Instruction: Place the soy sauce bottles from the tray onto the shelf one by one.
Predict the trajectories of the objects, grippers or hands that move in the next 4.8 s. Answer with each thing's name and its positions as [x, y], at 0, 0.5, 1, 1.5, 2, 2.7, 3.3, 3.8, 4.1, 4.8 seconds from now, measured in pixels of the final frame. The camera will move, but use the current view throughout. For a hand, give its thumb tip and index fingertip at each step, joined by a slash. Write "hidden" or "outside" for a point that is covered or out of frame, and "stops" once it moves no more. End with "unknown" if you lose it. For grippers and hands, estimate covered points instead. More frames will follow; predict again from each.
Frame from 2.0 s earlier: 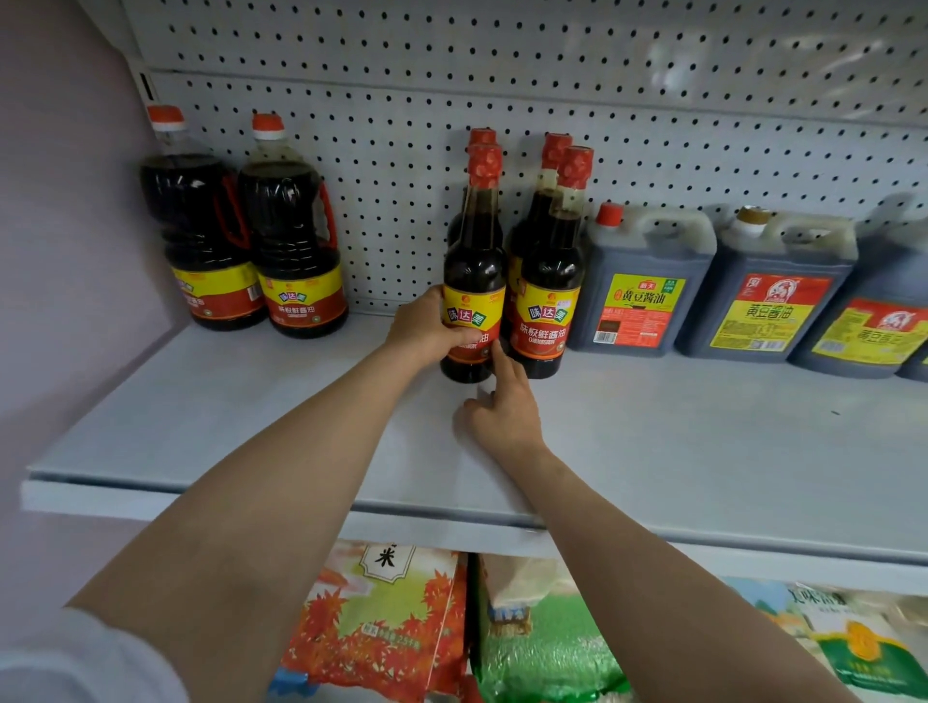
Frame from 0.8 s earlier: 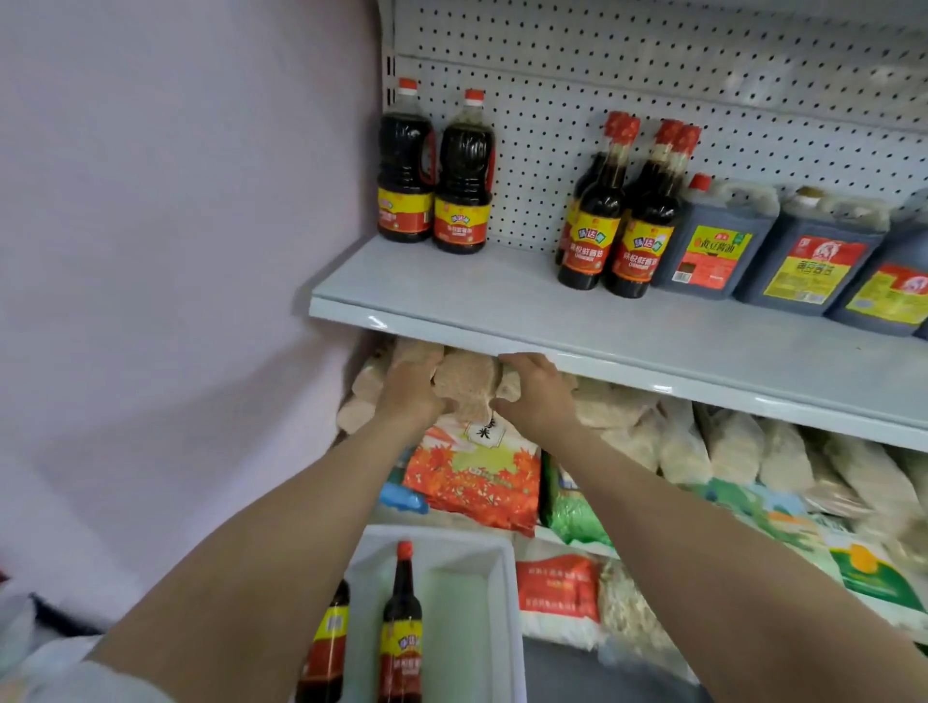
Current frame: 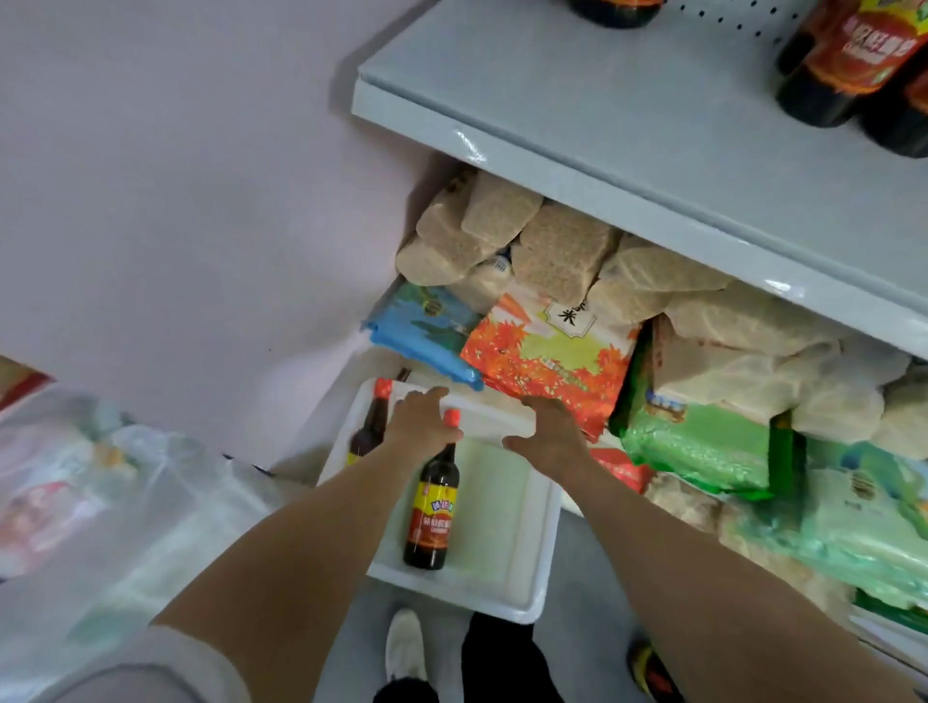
small red-capped soy sauce bottle: [434, 503] [434, 503] [439, 495] [454, 453] [488, 340] outside outside outside outside outside
left hand: [463, 430]/[443, 390] [456, 445]/[436, 437] [455, 443]/[442, 450] [495, 398]/[477, 386] [550, 262]/[536, 235] outside outside [769, 19]/outside [438, 158]/[415, 99] [337, 389]/[324, 367]
right hand: [504, 441]/[525, 400] [484, 461]/[494, 425] [487, 486]/[498, 456] [456, 500]/[485, 445] [466, 398]/[488, 328] [857, 153]/outside [873, 91]/outside [797, 86]/[883, 71] [478, 189]/[523, 142] [360, 396]/[387, 370]

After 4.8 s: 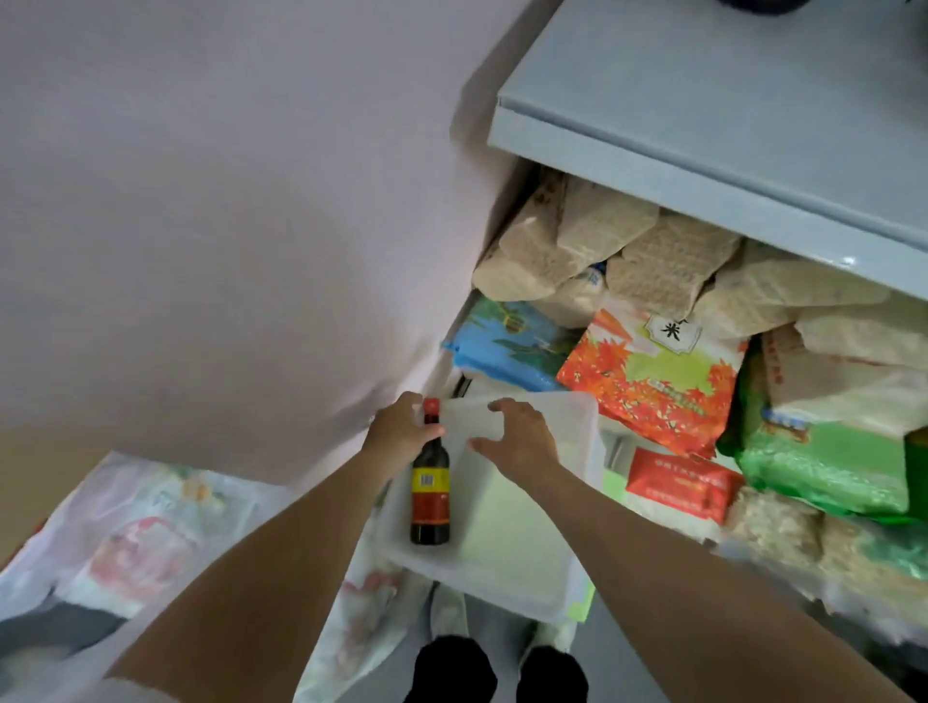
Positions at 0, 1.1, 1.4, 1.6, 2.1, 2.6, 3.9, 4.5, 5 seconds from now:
small red-capped soy sauce bottle: [431, 483] [439, 484] [458, 476] [482, 449] [657, 298] outside outside outside outside
left hand: [442, 428]/[422, 402] [459, 438]/[445, 443] [477, 444]/[461, 433] [497, 408]/[478, 397] [777, 170]/[687, 170] outside outside outside outside
right hand: [471, 437]/[492, 404] [463, 482]/[482, 460] [475, 499]/[497, 469] [483, 487]/[509, 452] [579, 382]/[645, 333] outside outside outside outside

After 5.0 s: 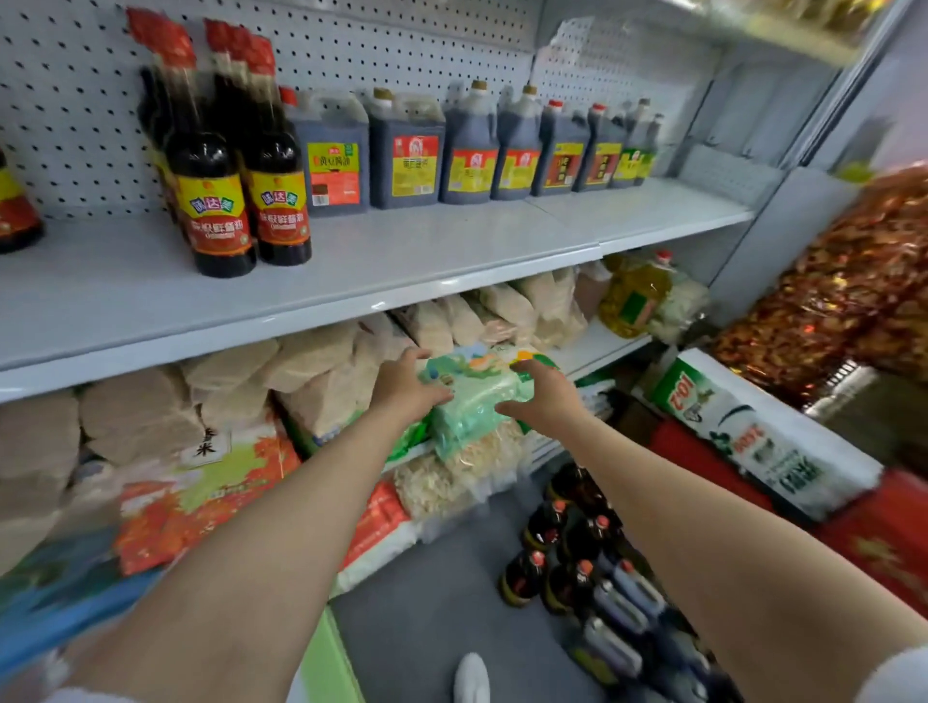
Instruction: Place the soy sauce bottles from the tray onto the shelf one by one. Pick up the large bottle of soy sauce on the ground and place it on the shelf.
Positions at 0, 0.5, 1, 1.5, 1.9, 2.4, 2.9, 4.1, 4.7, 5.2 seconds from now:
large soy sauce bottle with red handle: [523, 577] [523, 577] [523, 577] [523, 577] [523, 577] [527, 577] [525, 566] [508, 547] [544, 511] [581, 398]
left hand: [456, 395]/[430, 356] [551, 429]/[531, 394] [622, 467]/[601, 442] [581, 523]/[564, 508] [538, 569]/[529, 547] [536, 575]/[540, 547] [535, 554]/[537, 537] [527, 535]/[508, 513] [574, 480]/[549, 467] [638, 368]/[609, 348]
right hand: [494, 406]/[515, 369] [591, 453]/[610, 421] [654, 497]/[664, 481] [612, 556]/[620, 556] [563, 602]/[570, 603] [526, 601]/[546, 586] [523, 593]/[539, 567] [511, 578]/[522, 555] [552, 537]/[561, 514] [628, 440]/[585, 423]

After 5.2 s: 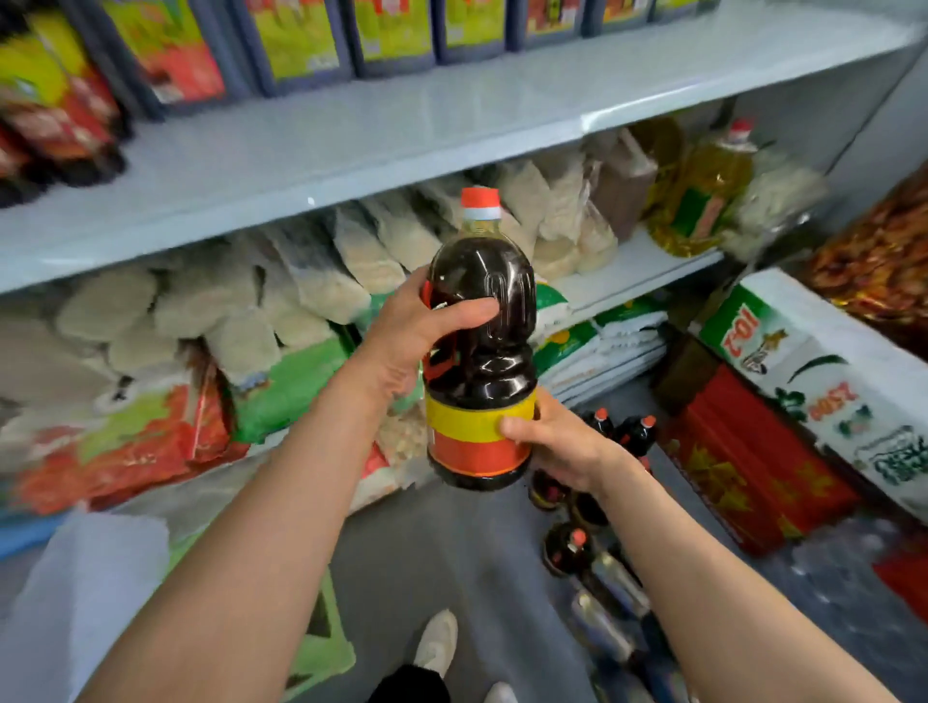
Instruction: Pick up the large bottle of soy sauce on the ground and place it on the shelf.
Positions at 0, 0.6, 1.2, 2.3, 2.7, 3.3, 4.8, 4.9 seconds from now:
large soy sauce bottle with red handle: [480, 352] outside outside outside outside outside outside outside
left hand: [495, 318]/[476, 280] outside outside outside outside outside outside outside
right hand: [481, 430]/[475, 389] [87, 116]/[73, 158] outside outside outside outside outside outside

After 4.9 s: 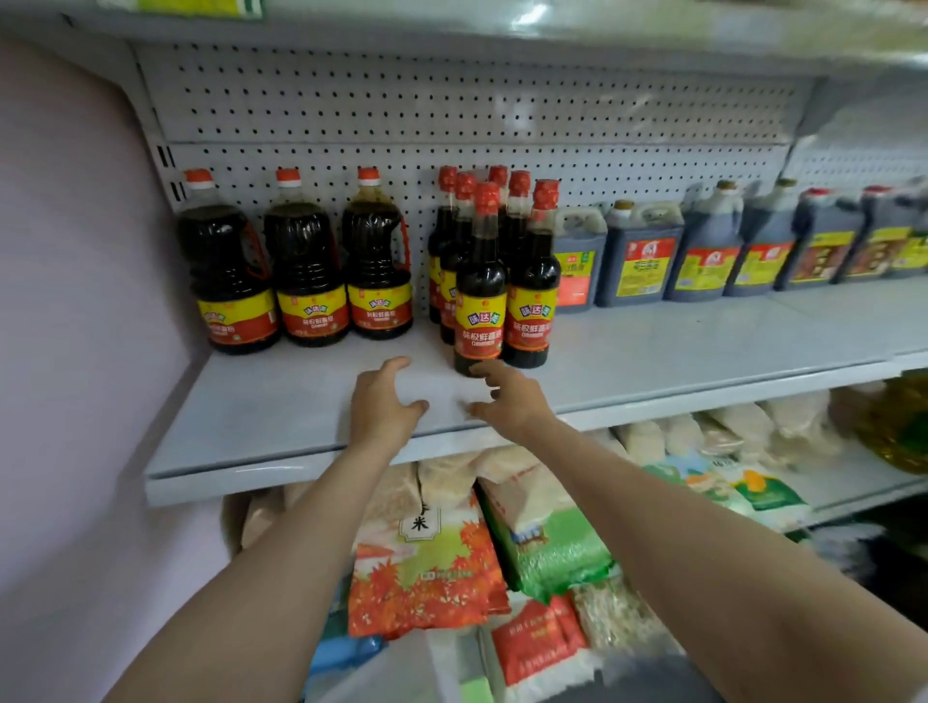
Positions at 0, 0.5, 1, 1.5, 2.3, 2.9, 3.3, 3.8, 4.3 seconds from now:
left hand: [427, 401]/[408, 361] [751, 512]/[728, 448] outside outside outside outside outside outside outside
right hand: [468, 408]/[476, 370] [842, 539]/[835, 470] outside outside outside outside outside outside outside

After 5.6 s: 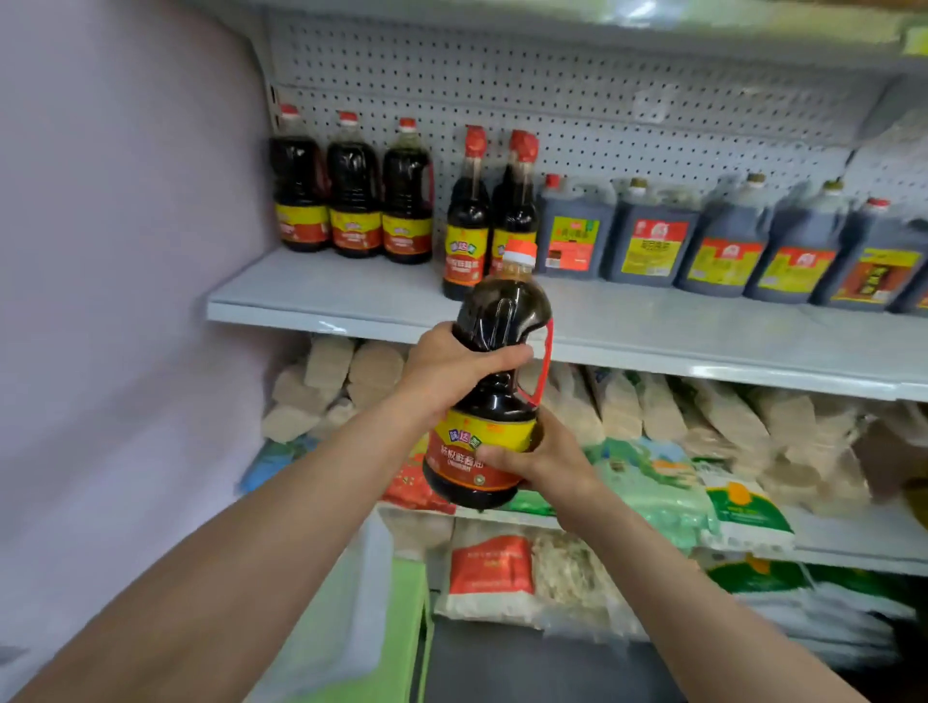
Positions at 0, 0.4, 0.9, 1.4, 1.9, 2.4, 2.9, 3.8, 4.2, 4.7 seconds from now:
large soy sauce bottle with red handle: [493, 384] [320, 256] [268, 204] [251, 192] [250, 186] [248, 184] [255, 193] hidden hidden hidden
left hand: [530, 347]/[495, 339] [355, 239]/[340, 229] [296, 205]/[279, 186] [280, 205]/[265, 183] [278, 205]/[266, 179] [277, 199]/[263, 179] [368, 279]/[338, 251] [799, 502]/[781, 448] [889, 584]/[877, 534] [857, 615]/[856, 585]
right hand: [472, 457]/[497, 406] [333, 330]/[359, 289] [293, 280]/[316, 238] [268, 258]/[298, 227] [267, 250]/[294, 220] [279, 256]/[307, 237] [410, 309]/[434, 282] [880, 539]/[910, 495] outside [911, 673]/outside

